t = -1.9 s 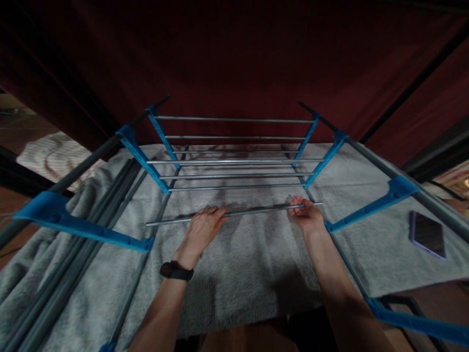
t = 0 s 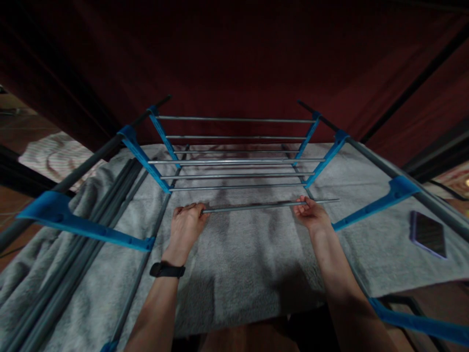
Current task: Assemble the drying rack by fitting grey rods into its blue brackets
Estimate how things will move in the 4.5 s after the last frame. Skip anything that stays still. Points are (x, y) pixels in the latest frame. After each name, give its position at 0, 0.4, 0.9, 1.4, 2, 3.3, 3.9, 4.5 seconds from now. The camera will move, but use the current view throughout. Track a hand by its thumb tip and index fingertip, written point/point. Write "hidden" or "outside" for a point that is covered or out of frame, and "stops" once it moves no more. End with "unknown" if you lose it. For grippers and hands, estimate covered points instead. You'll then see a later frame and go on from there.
grey metal rod: (256, 206) (258, 206) (258, 206) (254, 207) (245, 208) (243, 210) (236, 212) (234, 214)
left hand: (206, 214)/(205, 212) (204, 214)/(203, 213) (205, 215)/(207, 214) (214, 214)/(217, 211) (220, 214)/(222, 212) (218, 216)/(219, 215) (222, 217)/(223, 214) (225, 218)/(226, 215)
right hand: (303, 201)/(306, 198) (305, 202)/(308, 197) (304, 201)/(307, 197) (301, 201)/(304, 197) (296, 201)/(298, 198) (318, 201)/(324, 201) (313, 200)/(318, 199) (300, 200)/(304, 197)

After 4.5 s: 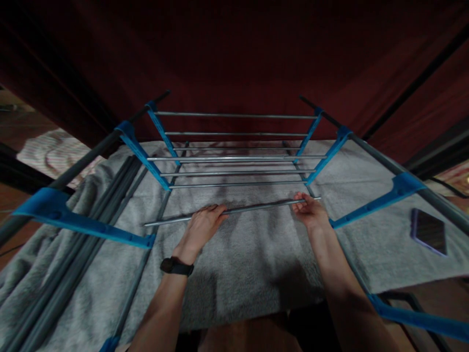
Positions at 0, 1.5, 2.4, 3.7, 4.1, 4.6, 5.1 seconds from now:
grey metal rod: (234, 211) (234, 212) (243, 209) (245, 211) stops
right hand: (301, 197)/(305, 194) (267, 206)/(270, 203) stops

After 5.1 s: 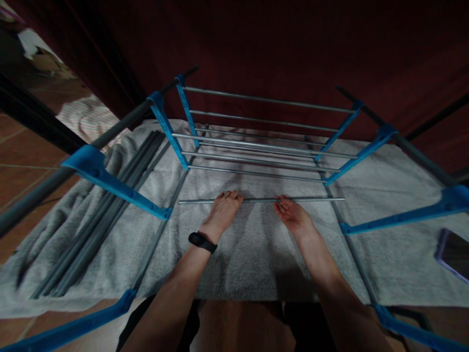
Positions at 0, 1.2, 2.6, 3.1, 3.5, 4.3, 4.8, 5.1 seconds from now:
grey metal rod: (261, 200) (261, 201) (257, 199) (253, 198) (250, 196) (253, 194) (258, 193) (261, 192)
left hand: (234, 203)/(241, 204) (234, 203)/(241, 204) (232, 204)/(243, 200) (226, 204)/(240, 197) (223, 201)/(236, 196) (219, 196)/(227, 195) (212, 194)/(218, 190) (205, 192)/(209, 188)
right hand: (280, 201)/(284, 197) (281, 202)/(285, 197) (284, 200)/(287, 196) (291, 198)/(294, 194) (300, 197)/(303, 194) (311, 194)/(312, 192) (316, 195)/(317, 194) (319, 195)/(320, 194)

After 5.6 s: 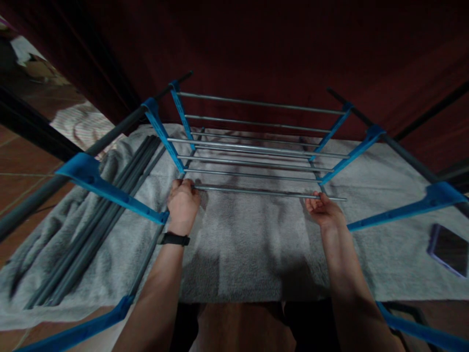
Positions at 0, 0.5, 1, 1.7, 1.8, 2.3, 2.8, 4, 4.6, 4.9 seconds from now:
grey metal rod: (262, 193) (260, 190) (257, 189) (255, 189) (255, 189) (253, 189) (250, 189) (223, 177) (233, 182) (228, 177)
left hand: (194, 192)/(195, 186) (190, 182)/(188, 174) (186, 178)/(180, 176) (194, 177)/(192, 178) (195, 179)/(193, 179) (202, 181)/(201, 181) (208, 184)/(205, 183) (228, 175)/(222, 173) (241, 181)/(238, 181) (245, 179)/(242, 177)
right hand: (319, 196)/(320, 194) (319, 197)/(320, 195) (316, 196)/(317, 194) (312, 196)/(314, 194) (312, 197)/(314, 194) (310, 196)/(312, 194) (306, 197)/(309, 194) (293, 199)/(295, 194) (303, 201)/(306, 197) (302, 200)/(304, 195)

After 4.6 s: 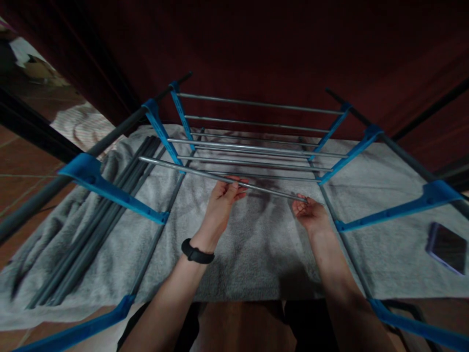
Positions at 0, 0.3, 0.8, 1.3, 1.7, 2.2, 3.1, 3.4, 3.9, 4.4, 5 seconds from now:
grey metal rod: (233, 182) (228, 176) (220, 176) (205, 159) (253, 164) (259, 188) (247, 196) (253, 195) (264, 195) (271, 194) (274, 194)
left hand: (240, 181)/(238, 181) (244, 178)/(241, 177) (257, 187)/(255, 177) (228, 174)/(223, 156) (236, 183)/(239, 171) (240, 196)/(247, 186) (230, 200)/(240, 193) (228, 199)/(236, 194) (225, 198)/(229, 197) (220, 199)/(221, 200) (215, 201)/(216, 200)
right hand: (302, 201)/(305, 196) (301, 199)/(303, 194) (276, 195)/(272, 195) (275, 198)/(275, 195) (282, 196)/(282, 192) (284, 195)/(285, 191) (285, 194)/(287, 191) (291, 194)/(295, 192) (302, 192)/(305, 194) (308, 192)/(311, 195) (311, 191)/(314, 193)

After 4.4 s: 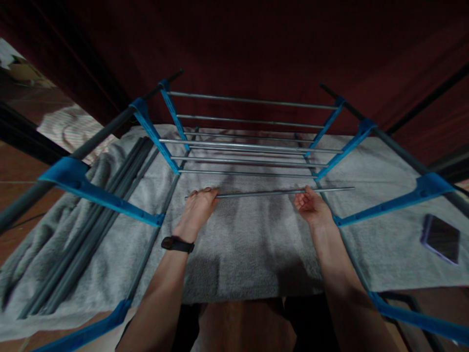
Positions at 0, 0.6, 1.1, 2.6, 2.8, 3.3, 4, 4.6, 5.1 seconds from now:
left hand: (216, 199)/(217, 200) (211, 201)/(212, 200) (208, 199)/(210, 196) (214, 202)/(217, 203) (214, 203)/(217, 203) (217, 203)/(220, 204) (223, 205)/(226, 204) (226, 204)/(229, 203) (226, 204)/(230, 202)

